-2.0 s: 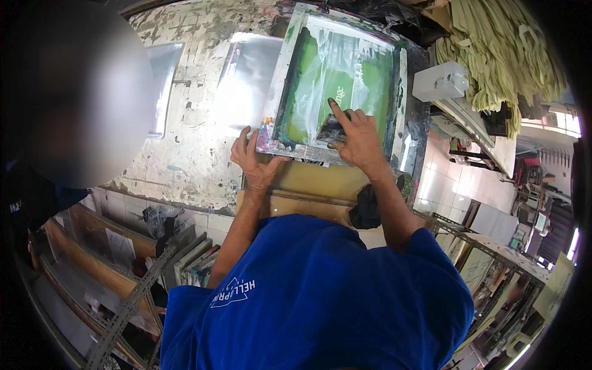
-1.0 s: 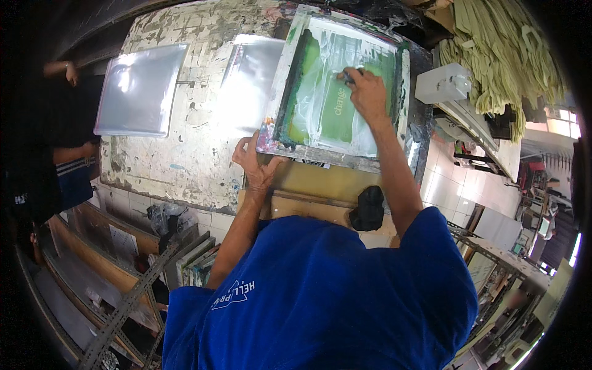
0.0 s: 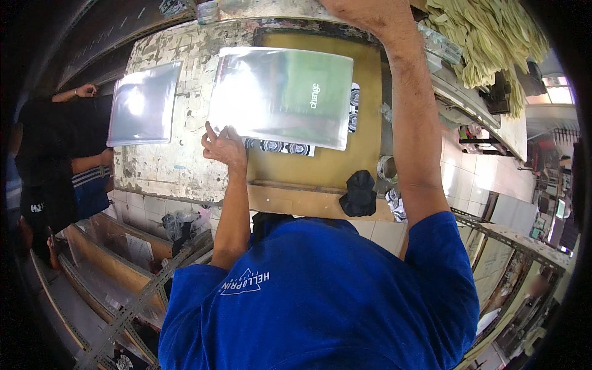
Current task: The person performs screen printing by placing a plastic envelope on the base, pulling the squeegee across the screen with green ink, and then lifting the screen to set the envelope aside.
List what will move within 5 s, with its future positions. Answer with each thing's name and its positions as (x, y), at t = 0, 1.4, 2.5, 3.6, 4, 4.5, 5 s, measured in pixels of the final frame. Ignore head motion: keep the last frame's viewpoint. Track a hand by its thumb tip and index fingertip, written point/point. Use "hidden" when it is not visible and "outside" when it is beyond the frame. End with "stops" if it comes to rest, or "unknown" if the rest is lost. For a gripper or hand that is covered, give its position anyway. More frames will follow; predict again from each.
screen printing frame with green mesh: (324, 9) (307, 76) (316, 80) (309, 12) (314, 14) (303, 20) (293, 60)
small dark squeegee: hidden (324, 96) (323, 64) outside (340, 16) (335, 39) (331, 61)
clear plastic envelope: (281, 97) (94, 100) hidden hidden hidden hidden hidden
clear plastic envelope: hidden (243, 90) (243, 90) (281, 95) (236, 95) (144, 104) (144, 106)
left hand: (231, 128)/(225, 128) (275, 135)/(250, 107) (279, 152)/(252, 128) (237, 115)/(221, 107) (179, 103)/(181, 101) (130, 148)/(127, 152) (225, 102)/(205, 82)
right hand: outside (324, 102)/(323, 83) (327, 69)/(324, 54) outside outside outside (317, 65)/(321, 42)

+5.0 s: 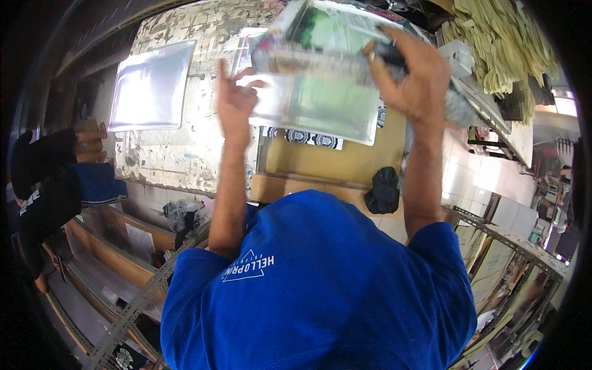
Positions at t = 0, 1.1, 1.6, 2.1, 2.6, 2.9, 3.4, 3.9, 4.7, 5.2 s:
screen printing frame with green mesh: (347, 48) (347, 75) (350, 66) (357, 12) outside outside outside outside outside outside
small dark squeegee: (388, 55) (355, 50) (358, 103) (407, 2) outside outside outside hidden hidden hidden
clear plastic envelope: (305, 92) (305, 92) (305, 92) (307, 83) (306, 82) (308, 81) (307, 82) (311, 82) (311, 84) (315, 88)
left hand: (255, 85)/(231, 62) (296, 143)/(272, 118) (292, 129)/(268, 105) (264, 110)/(248, 104) (265, 120)/(245, 113) (264, 122)/(247, 114) (262, 122)/(245, 115) (260, 121)/(243, 114) (252, 109)/(230, 104) (292, 100)/(276, 73)
right hand: (373, 57)/(380, 34) (354, 54)/(354, 34) (352, 114)/(352, 92) (384, 6)/outside outside outside outside outside outside outside

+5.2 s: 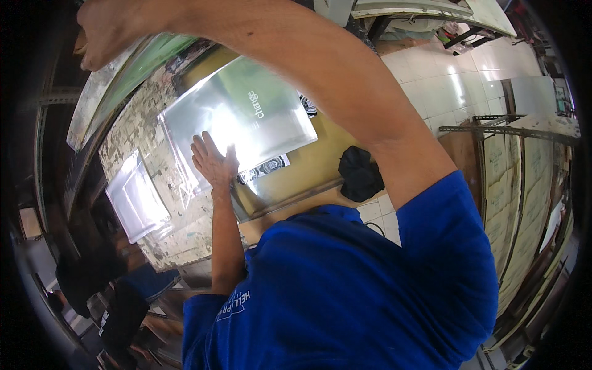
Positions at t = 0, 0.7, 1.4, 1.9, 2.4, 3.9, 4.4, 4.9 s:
screen printing frame with green mesh: (134, 69) (143, 64) (141, 59) (132, 62) (140, 56) (232, 102) (242, 98) (242, 95)
small dark squeegee: hidden hidden hidden hidden (141, 3) (260, 134) (259, 93) (242, 73)
clear plastic envelope: (236, 125) (233, 122) (232, 117) (227, 125) (190, 158) (134, 209) stops
left hand: (231, 144)/(203, 134) (236, 144)/(204, 135) (207, 165)/(192, 167) (201, 173)/(197, 172) (147, 208)/(147, 203) (249, 179)/(217, 169) (255, 179)/(227, 173) (253, 179)/(224, 172)
right hand: (87, 45)/(104, 27) (94, 45)/(118, 34) (93, 62)/(126, 32) (101, 52)/(131, 18) (130, 24)/outside (261, 129)/(241, 111) (270, 96)/(245, 78) (251, 78)/(236, 68)

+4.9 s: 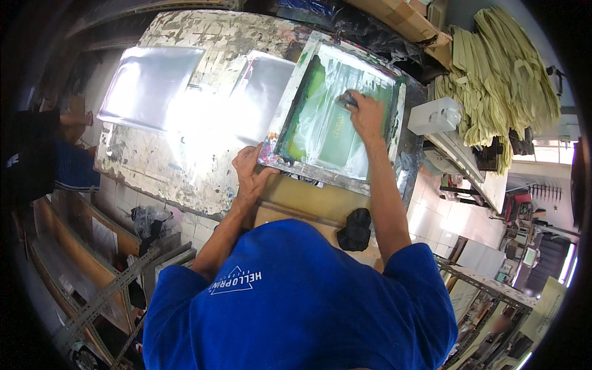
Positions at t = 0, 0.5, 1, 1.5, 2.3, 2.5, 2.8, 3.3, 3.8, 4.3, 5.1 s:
screen printing frame with green mesh: (338, 113) (360, 97) (382, 58) (386, 53) (387, 58) (386, 58) (388, 59) (386, 60) (386, 66) (351, 112) (338, 114)
small dark squeegee: (348, 100) (375, 127) (421, 49) (422, 45) hidden hidden hidden hidden hidden (358, 139) (343, 105)
clear plastic envelope: (269, 100) (269, 100) (298, 116) (299, 118) (296, 116) (290, 117) (278, 117) (166, 90) (157, 93) stops
left hand: (280, 172)/(263, 145) (282, 127)/(261, 99) (240, 141)/(229, 135) (247, 121)/(243, 118) (228, 123)/(222, 115) (225, 118)/(220, 109) (204, 111)/(200, 101) (128, 125)/(124, 121) (105, 136)/(97, 148) (292, 152)/(274, 125) (284, 176)/(262, 147)
right hand: (349, 108)/(349, 93) (358, 129)/(378, 119) (404, 49)/(422, 43) (407, 43)/(421, 32) (406, 44)/(422, 40) (406, 44)/(423, 41) (407, 44)/(424, 42) (407, 45)/(423, 43) (400, 51)/(417, 48) (352, 140)/(361, 126) (345, 114)/(347, 88)

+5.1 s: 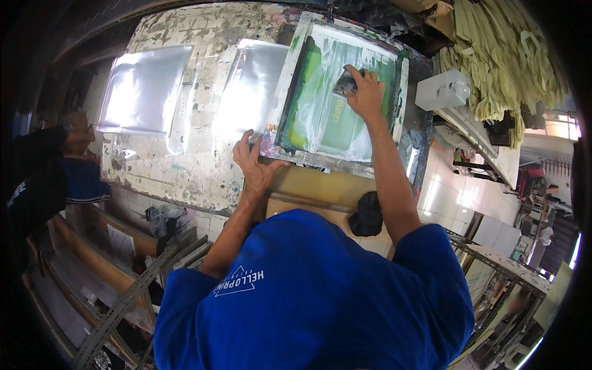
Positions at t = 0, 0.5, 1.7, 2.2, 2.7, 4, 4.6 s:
screen printing frame with green mesh: (339, 95) (343, 94) (386, 44) (384, 43) (383, 43) (339, 93) (339, 93)
small dark squeegee: (345, 85) (348, 103) hidden hidden hidden (344, 133) (347, 86)
clear plastic envelope: (264, 90) (264, 90) (301, 101) (294, 101) (235, 93) (143, 94) (143, 94)
left hand: (289, 164)/(263, 137) (289, 159)/(262, 133) (233, 118)/(230, 117) (220, 122)/(214, 120) (165, 118)/(160, 117) (289, 155)/(268, 124) (286, 161)/(265, 137)
right hand: (348, 94)/(347, 67) (347, 113)/(345, 95) (402, 25)/(416, 18) (404, 26)/(419, 19) (405, 27)/(420, 20) (344, 135)/(346, 114) (348, 96)/(349, 69)

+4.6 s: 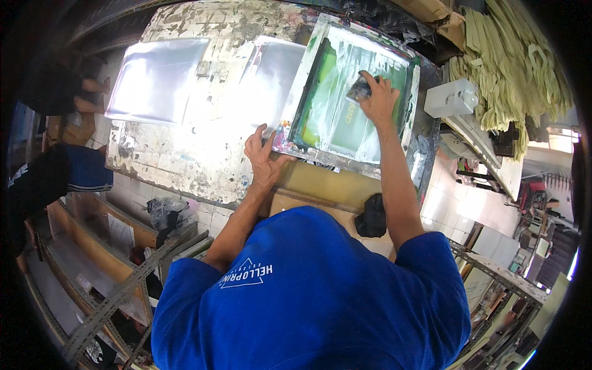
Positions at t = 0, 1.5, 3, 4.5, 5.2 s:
screen printing frame with green mesh: (352, 94) (398, 47) (392, 34) (375, 41) (354, 98)
small dark squeegee: (359, 89) (434, 36) (436, 28) (444, 60) (349, 139)
clear plastic envelope: (282, 85) (311, 100) (262, 89) (151, 96) (154, 86)
left hand: (296, 158)/(277, 133) (258, 130)/(244, 124) (175, 96)/(174, 94) (148, 116)/(135, 115) (297, 157)/(280, 129)
right hand: (359, 98)/(362, 72) (416, 33)/(432, 25) (419, 30)/(434, 22) (427, 54)/(435, 39) (347, 143)/(350, 119)

